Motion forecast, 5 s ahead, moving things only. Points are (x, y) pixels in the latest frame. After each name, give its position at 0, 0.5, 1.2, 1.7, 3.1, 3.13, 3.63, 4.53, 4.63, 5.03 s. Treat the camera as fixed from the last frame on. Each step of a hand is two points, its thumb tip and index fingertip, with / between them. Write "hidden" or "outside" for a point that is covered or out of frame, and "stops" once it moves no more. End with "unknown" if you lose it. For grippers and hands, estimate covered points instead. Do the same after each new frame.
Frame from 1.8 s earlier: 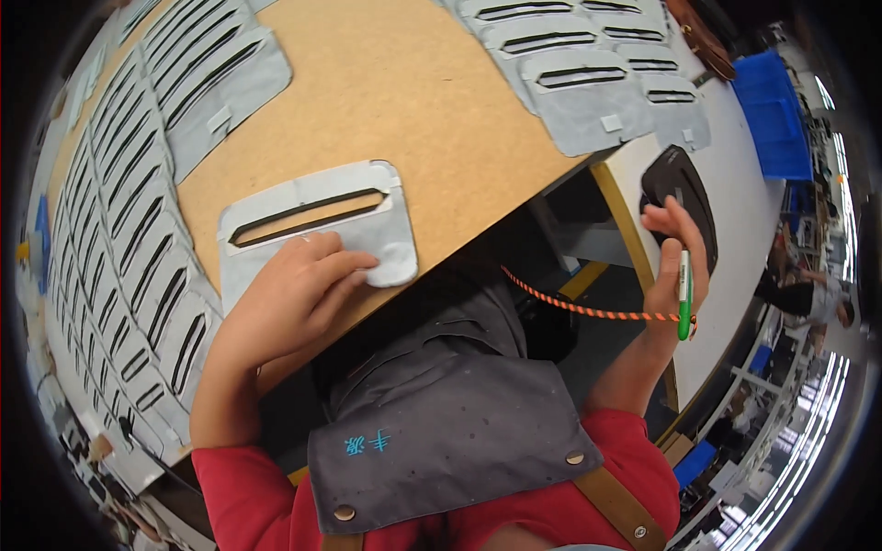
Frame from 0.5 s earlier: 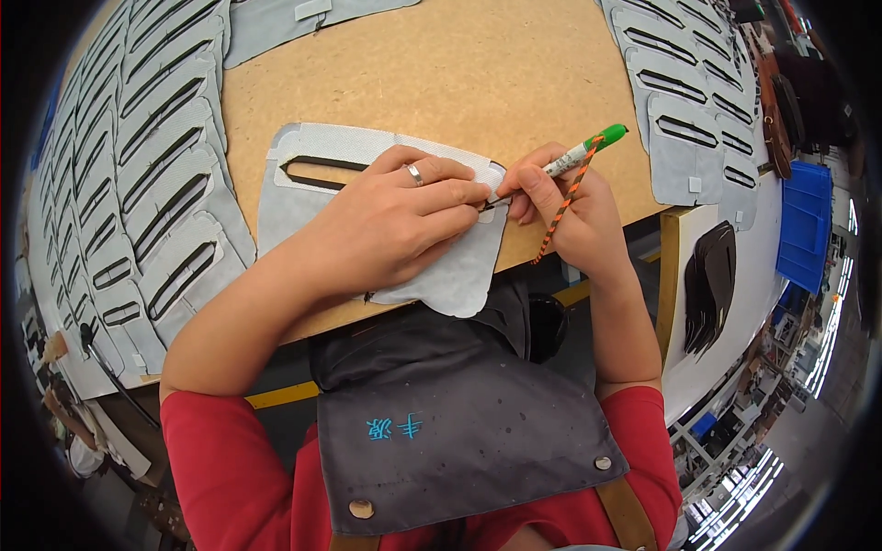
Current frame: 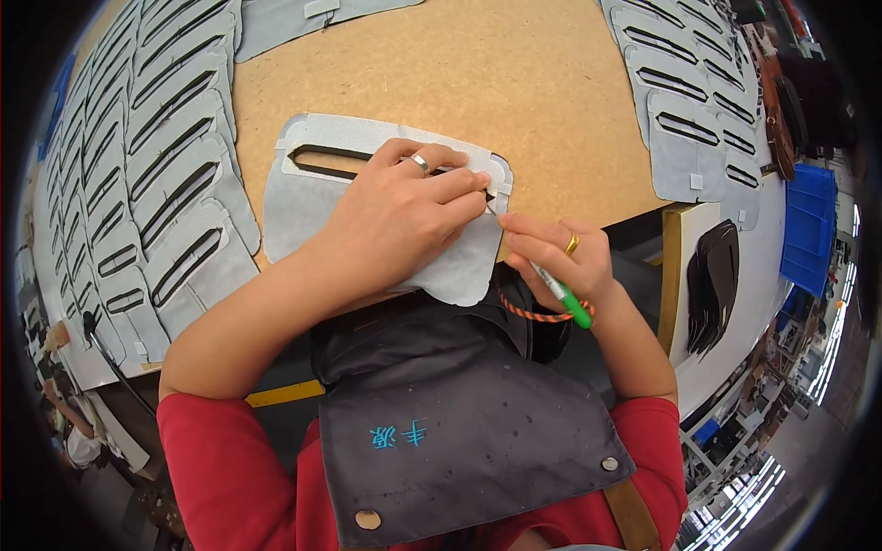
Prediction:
green-capped awl with orange cord: (546, 275) (576, 258) (584, 234) (544, 263) (666, 220) (664, 223) (586, 160) (537, 281) (533, 285) (567, 261)
slotted leather panel, grey back and black front: (386, 207) (390, 207) (389, 210) (388, 209) (399, 97) (399, 104) (410, 136) (407, 142) stops
left hand: (458, 218)/(468, 205) (460, 209)/(470, 196) (452, 225)/(480, 203) (456, 231)/(485, 203) (356, 105)/(364, 120) (352, 117)/(363, 136) (451, 207)/(469, 188) (453, 219)/(461, 215) (457, 218)/(465, 214) (456, 213)/(473, 201)
right hand: (506, 252)/(512, 239) (537, 248)/(540, 232) (553, 219)/(546, 213) (510, 233)/(521, 225) (662, 210)/(642, 181) (662, 214)/(640, 185) (565, 151)/(540, 159) (505, 268)/(518, 256) (500, 267)/(511, 256) (542, 250)/(545, 235)

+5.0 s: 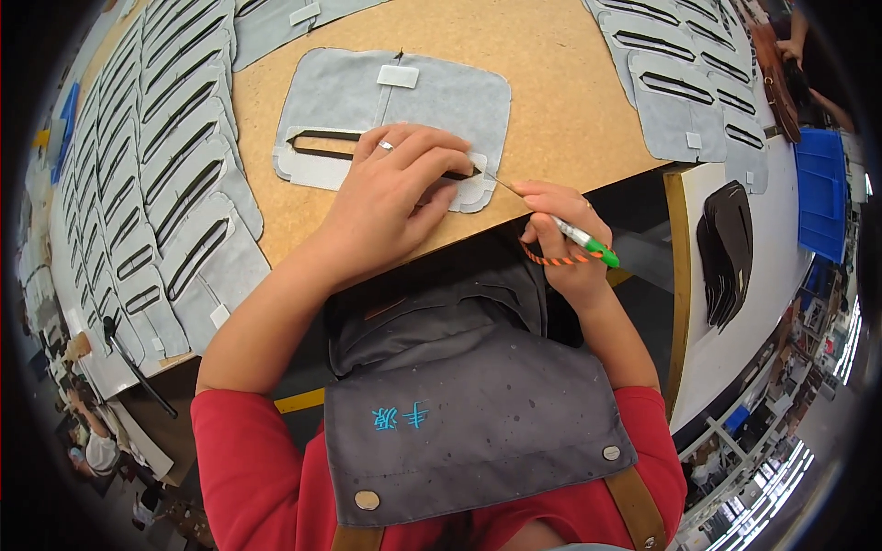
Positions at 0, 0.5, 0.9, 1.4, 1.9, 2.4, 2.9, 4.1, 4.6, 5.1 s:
green-capped awl with orange cord: (562, 227) (576, 209) (547, 219) (568, 159) (603, 165) (545, 229) (519, 221) (609, 133) (604, 137) (601, 148)
slotted leather panel, grey back and black front: (393, 127) (395, 129) (400, 130) (401, 131) (399, 130) (401, 131) (398, 126) (452, 140) stops
left hand: (446, 189)/(461, 176) (450, 213)/(467, 193) (450, 206)/(473, 177) (448, 208)/(473, 176) (444, 194)/(471, 147) (440, 188)/(455, 173) (441, 201)/(463, 186) (341, 105)/(344, 71) (337, 110)/(338, 75) (340, 100)/(341, 69)
right hand: (536, 218)/(536, 203) (537, 205)/(538, 197) (506, 203)/(512, 192) (543, 150)/(533, 158) (578, 155)/(562, 148) (518, 209)/(511, 199) (485, 219)/(490, 193) (574, 102)/(570, 110) (578, 101)/(570, 109) (580, 114)/(575, 109)

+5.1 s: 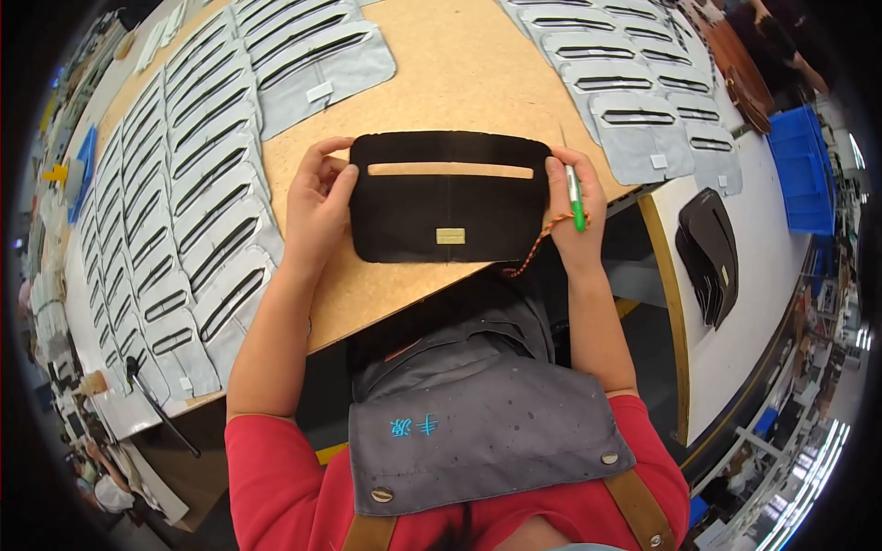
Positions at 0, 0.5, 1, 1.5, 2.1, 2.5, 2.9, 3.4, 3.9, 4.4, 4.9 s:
green-capped awl with orange cord: (572, 186) (568, 226) (558, 186) (542, 184) (604, 245) (529, 244) (682, 279) (755, 322) (700, 276) (624, 224) (554, 177)
slotted leather panel, grey back and black front: (451, 197) (416, 185) (416, 196) (413, 200) (413, 193) (408, 193) (523, 235) (709, 249) stops
slotted leather panel, grey back and black front: (322, 74) (322, 74) (322, 74) (322, 74) (322, 74) (322, 74) (322, 74) (322, 74) (319, 68) (425, 211) (427, 233)
left hand: (353, 170)/(351, 142) (289, 198)/(305, 186) (466, 246)/(484, 227) (467, 254)/(479, 233) (462, 244)/(478, 227) (448, 249)/(472, 237) (303, 180)/(334, 154) (324, 128)/(327, 103) (336, 100)/(335, 92) (424, 280)/(429, 265) (468, 245)/(489, 225)
right hand: (550, 160)/(546, 157) (538, 211)/(527, 193) (537, 184)/(528, 193) (510, 198)/(512, 208) (581, 240)/(567, 226) (501, 253)/(507, 221) (662, 234)/(668, 225) (760, 301)/(763, 303) (693, 249)/(693, 221) (594, 214)/(587, 206) (534, 178)/(522, 195)

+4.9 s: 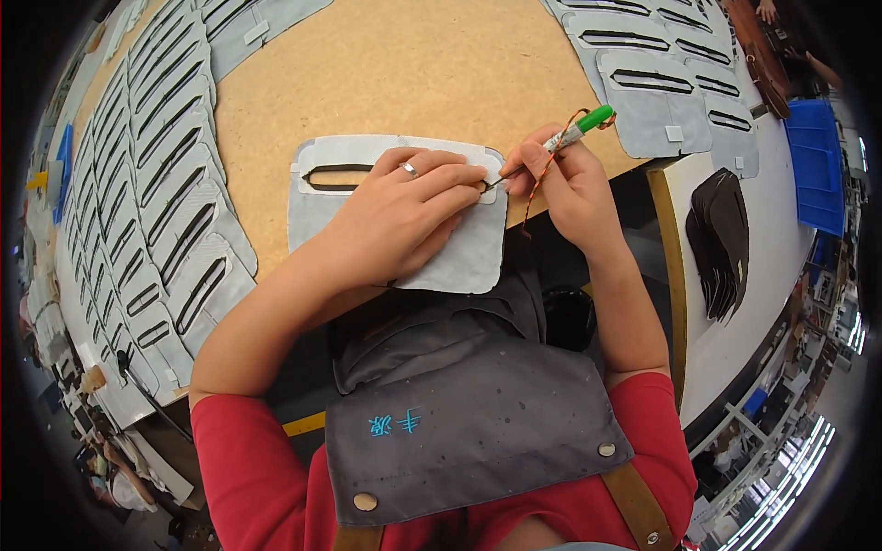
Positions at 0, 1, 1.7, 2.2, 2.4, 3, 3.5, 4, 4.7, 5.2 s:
green-capped awl with orange cord: (555, 143) (544, 259) (589, 226) (556, 218) (565, 174) (591, 173) (566, 238) (616, 236) (527, 144) (523, 148)
slotted leather panel, grey back and black front: (397, 212) (397, 214) (401, 214) (397, 212) (397, 212) (399, 213) (400, 212) (411, 221) (356, 154) (358, 147)
left hand: (451, 219)/(475, 197) (466, 209)/(468, 199) (454, 217)/(475, 195) (464, 222)/(486, 194) (462, 223)/(486, 197) (460, 216)/(485, 173) (463, 217)/(468, 192) (391, 161)/(386, 135) (413, 215)/(418, 197) (420, 215)/(435, 201)
right hand: (530, 143)/(515, 162) (518, 239)/(521, 235) (545, 220)/(545, 211) (519, 208)/(520, 198) (526, 181)/(527, 176) (551, 170)/(542, 170) (532, 216)/(530, 206) (585, 208)/(590, 178) (494, 144)/(482, 156) (485, 157)/(482, 171)

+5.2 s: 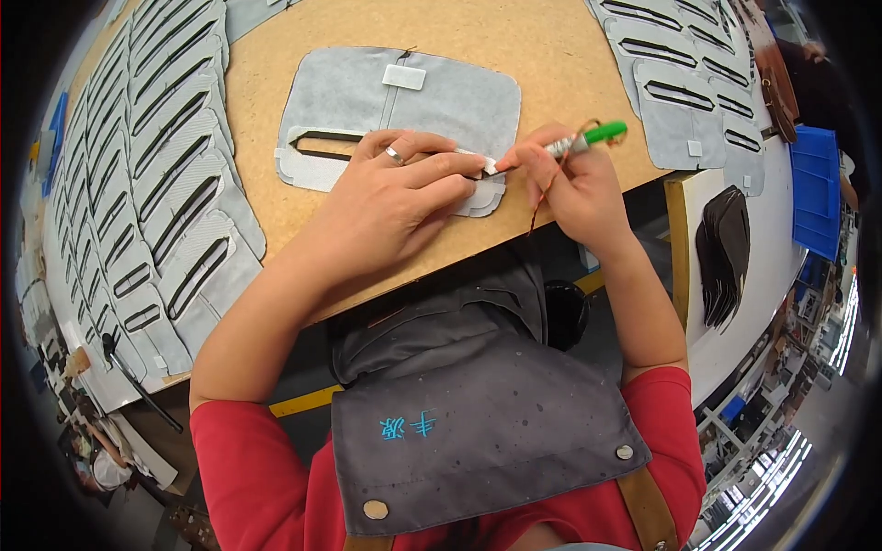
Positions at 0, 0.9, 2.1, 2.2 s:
green-capped awl with orange cord: (560, 147) (557, 238) (571, 161) (570, 157)
left hand: (445, 205)/(463, 191) (441, 206)/(464, 185) (450, 208)/(478, 181) (450, 208)/(478, 181)
right hand: (522, 152)/(513, 165) (521, 217)/(526, 213) (532, 165)/(529, 162) (535, 159)/(530, 160)

